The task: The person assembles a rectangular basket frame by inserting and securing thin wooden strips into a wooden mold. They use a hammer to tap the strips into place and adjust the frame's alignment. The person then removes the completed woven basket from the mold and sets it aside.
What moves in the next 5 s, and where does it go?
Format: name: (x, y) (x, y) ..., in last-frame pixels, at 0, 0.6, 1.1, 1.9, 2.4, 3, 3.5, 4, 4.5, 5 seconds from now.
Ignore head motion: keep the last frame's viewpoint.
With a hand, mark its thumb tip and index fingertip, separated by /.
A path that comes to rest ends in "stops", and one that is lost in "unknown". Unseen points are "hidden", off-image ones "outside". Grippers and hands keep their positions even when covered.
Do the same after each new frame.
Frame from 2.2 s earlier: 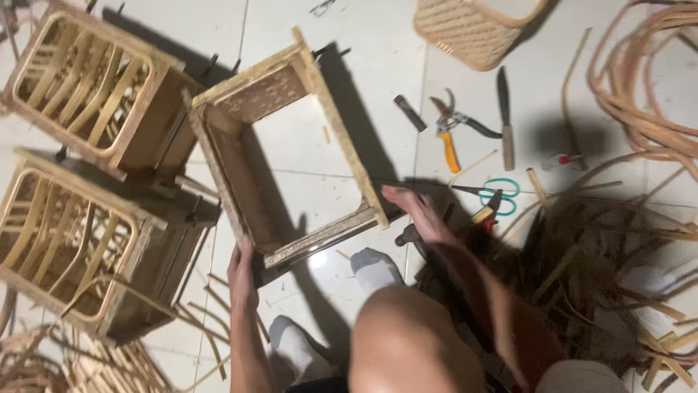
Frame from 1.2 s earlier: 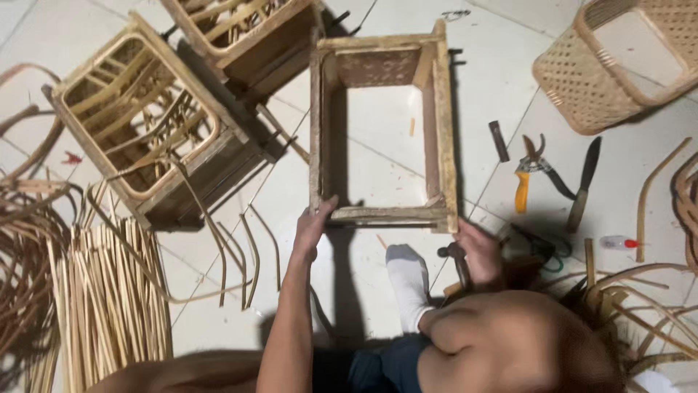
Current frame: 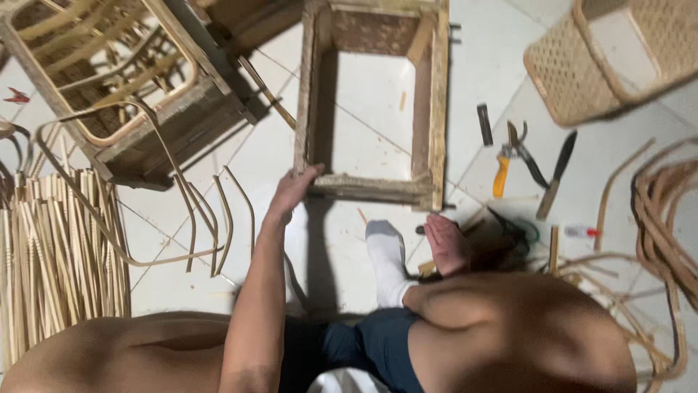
empty rectangular wooden mold: (373, 104) (371, 89) (369, 91) (368, 86) (368, 87) (369, 95) (376, 96) (360, 98) (364, 101) (372, 104)
short dark metal socket tube: (485, 124) (485, 124) (485, 124) (485, 124) (485, 124) (485, 124) (500, 98) (488, 196) (459, 194) hidden
left hand: (318, 164)/(312, 166) (317, 158)/(309, 161) (317, 161)/(309, 163) (317, 158)/(311, 160) (318, 157)/(312, 159) (324, 163)/(318, 165) (328, 161)/(299, 160) (321, 197)/(313, 192) (316, 198)/(311, 196) (315, 203)/(311, 199)
right hand: (438, 211)/(434, 211) (437, 206)/(433, 207) (439, 206)/(434, 207) (443, 204)/(435, 206) (447, 209)/(439, 209) (441, 203)/(440, 196) (490, 102)/(510, 98) (490, 205)/(483, 193) (466, 196)/(454, 194) (443, 215)/(462, 217)

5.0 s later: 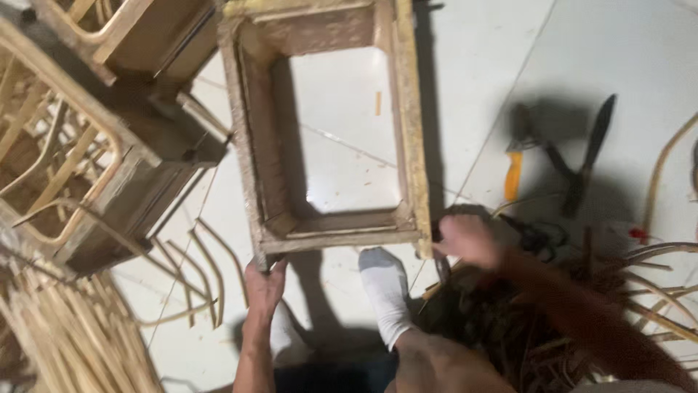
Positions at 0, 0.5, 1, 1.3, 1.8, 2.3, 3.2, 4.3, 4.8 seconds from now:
empty rectangular wooden mold: (329, 126) (339, 125) (335, 133) (340, 126) (327, 144) (331, 154) (333, 155) (326, 144) (327, 154)
left hand: (282, 262)/(279, 254) (280, 262)/(278, 255) (274, 269)/(270, 249) (276, 266)/(272, 252) (258, 273)/(223, 227) (237, 33)/(223, 61) (251, 41)/(236, 56) (254, 20)/(253, 50) (248, 18)/(231, 54)
right hand: (430, 251)/(454, 247) (427, 253)/(439, 246) (426, 252)/(433, 240) (436, 253)/(436, 229) (479, 251)/(475, 222) (472, 4)/(469, 5) (422, 61)/(428, 63) (430, 58)/(426, 57) (438, 33)/(426, 24)

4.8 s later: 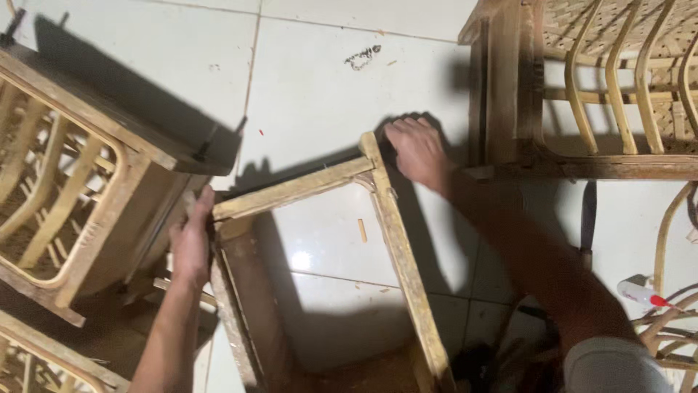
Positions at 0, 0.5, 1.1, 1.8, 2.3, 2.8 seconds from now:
empty rectangular wooden mold: (325, 289) (326, 289) (343, 304) (360, 268) (319, 97) (347, 27)
short dark metal socket tube: hidden hidden (433, 200) hidden hidden (444, 274)
left hand: (208, 193)/(198, 212) (200, 202)/(211, 219) outside/(249, 390) (295, 367)/(273, 338) (225, 173)/(213, 164) (331, 225)/(308, 209)
right hand: (407, 143)/(392, 135) (401, 154)/(398, 152) (431, 208)/(446, 201) (438, 349)/(448, 335) (384, 181)/(382, 185) (384, 143)/(387, 130)

